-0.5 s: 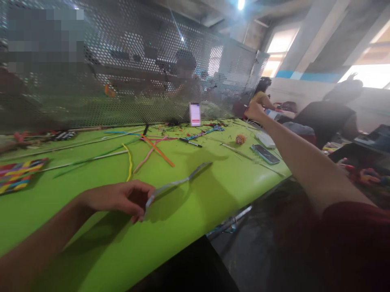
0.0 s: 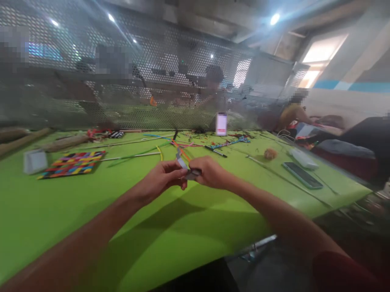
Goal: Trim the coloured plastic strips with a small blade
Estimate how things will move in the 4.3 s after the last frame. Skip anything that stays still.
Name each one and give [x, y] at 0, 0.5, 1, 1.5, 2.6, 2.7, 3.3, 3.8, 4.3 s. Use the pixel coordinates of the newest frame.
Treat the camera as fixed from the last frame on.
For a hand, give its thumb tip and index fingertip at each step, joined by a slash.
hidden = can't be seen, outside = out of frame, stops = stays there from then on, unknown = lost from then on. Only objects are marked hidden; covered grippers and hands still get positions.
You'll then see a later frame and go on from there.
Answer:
long silver-grey plastic strip: [180, 158] [186, 165] [184, 167] [184, 168] [183, 167] [183, 167] [182, 169] [180, 162] [179, 163]
small red-handled blade: [198, 172] [201, 180] [199, 184] [199, 184] [199, 184] [199, 184] [198, 181] [203, 171] [203, 171]
left hand: [189, 172]/[187, 174] [196, 182]/[195, 187] [194, 183]/[193, 187] [193, 184]/[192, 187] [195, 183]/[195, 187] [194, 183]/[194, 187] [196, 186]/[195, 189] [191, 177]/[190, 181] [193, 181]/[190, 184]
right hand: [191, 171]/[197, 176] [187, 179]/[195, 185] [185, 180]/[196, 187] [186, 179]/[196, 187] [186, 180]/[194, 187] [186, 179]/[194, 187] [187, 178]/[194, 186] [188, 174]/[193, 178] [190, 173]/[196, 179]

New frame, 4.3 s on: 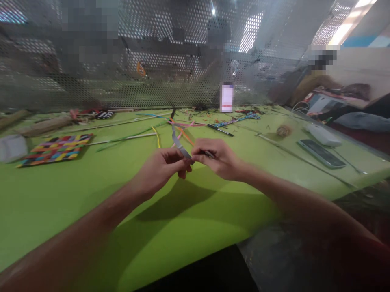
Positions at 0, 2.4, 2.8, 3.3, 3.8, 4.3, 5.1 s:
long silver-grey plastic strip: [177, 144] [200, 190] [210, 172] [183, 136] [189, 146] stops
small red-handled blade: [208, 153] [306, 116] [318, 104] [212, 147] [205, 165] stops
left hand: [196, 165]/[193, 168] [164, 232]/[167, 234] [189, 211]/[185, 211] [198, 154]/[194, 160] [201, 161]/[200, 166] [202, 162]/[204, 168] [204, 163]/[207, 166]
right hand: [192, 155]/[199, 163] [286, 121]/[291, 122] [289, 103]/[311, 102] [200, 153]/[217, 154] [194, 158]/[203, 167] [193, 161]/[201, 170] [193, 160]/[201, 170]

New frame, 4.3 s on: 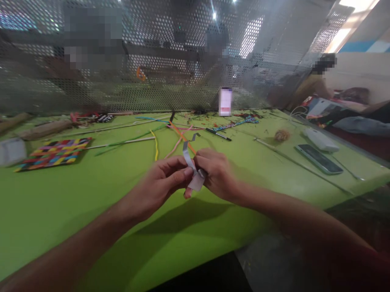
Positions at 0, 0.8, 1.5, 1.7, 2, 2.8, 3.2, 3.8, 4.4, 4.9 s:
long silver-grey plastic strip: [186, 153] [186, 155] [185, 155] [185, 155] [184, 154] [183, 154] [182, 154] [181, 156] [180, 157] [176, 151]
left hand: [198, 169]/[199, 175] [199, 171]/[202, 174] [195, 172]/[202, 173] [196, 172]/[201, 175] [195, 173]/[201, 174] [196, 172]/[198, 173] [196, 173]/[198, 174] [198, 174]/[197, 176] [197, 178]/[197, 179] [190, 166]/[188, 169]

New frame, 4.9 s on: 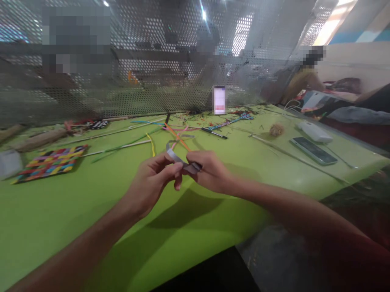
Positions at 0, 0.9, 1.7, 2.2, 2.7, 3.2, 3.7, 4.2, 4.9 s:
long silver-grey plastic strip: [171, 152] [180, 157] [206, 166] [215, 170] [217, 177] [199, 197] [200, 193] [208, 185] [178, 144]
small red-handled blade: [197, 166] [206, 153] [238, 59] [300, 77] [338, 81] [355, 75] [316, 111] [266, 131] [197, 158]
left hand: [186, 166]/[184, 169] [189, 174]/[186, 176] [195, 230]/[193, 229] [176, 240]/[177, 234] [169, 238]/[169, 232] [156, 239]/[159, 234] [160, 239]/[160, 230] [176, 225]/[173, 220] [182, 157]/[182, 163]
right hand: [186, 167]/[197, 171] [188, 161]/[194, 165] [221, 64]/[226, 72] [274, 86]/[283, 78] [310, 90]/[321, 96] [323, 81]/[339, 90] [280, 88]/[287, 89] unknown

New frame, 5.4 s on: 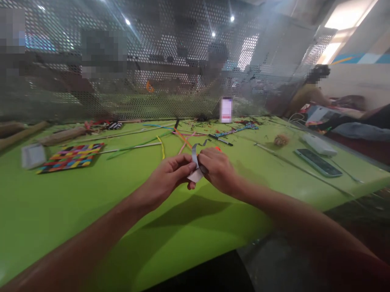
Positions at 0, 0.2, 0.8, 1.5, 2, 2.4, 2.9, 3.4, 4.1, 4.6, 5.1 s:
small red-handled blade: [207, 164] [204, 168] [205, 168] [204, 169] [204, 169] [205, 169] [205, 169] [204, 168] [204, 167] [204, 166] [213, 154]
left hand: [201, 164]/[201, 169] [200, 164]/[200, 170] [200, 164]/[201, 170] [200, 165]/[200, 171] [199, 165]/[199, 172] [200, 165]/[200, 172] [202, 168]/[202, 173] [202, 170]/[202, 174] [204, 171]/[202, 176] [204, 172]/[203, 179] [199, 167]/[197, 173]
right hand: [195, 162]/[199, 170] [195, 163]/[199, 170] [195, 161]/[198, 170] [194, 163]/[198, 171] [194, 162]/[198, 171] [195, 161]/[199, 170] [196, 160]/[198, 170] [197, 160]/[199, 169] [198, 160]/[199, 170] [198, 161]/[200, 170] [200, 153]/[210, 163]

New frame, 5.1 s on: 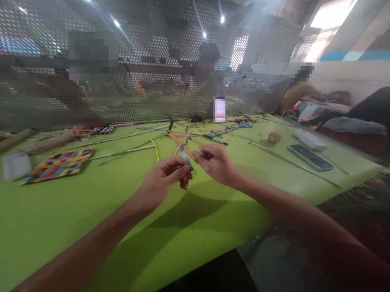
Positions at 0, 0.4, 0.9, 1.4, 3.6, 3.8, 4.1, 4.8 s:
long silver-grey plastic strip: [184, 154] [185, 152] [196, 158] [199, 157] hidden hidden [203, 180] [177, 146]
small red-handled blade: [207, 154] [201, 166] [205, 143] [217, 106] hidden [292, 89] [299, 97] [200, 162]
left hand: [193, 168]/[192, 174] [197, 170]/[194, 175] [200, 184]/[195, 187] [201, 195]/[192, 198] unknown
right hand: [194, 154]/[204, 163] [190, 164]/[196, 168] [200, 141]/[202, 147] [207, 105]/[203, 107] unknown

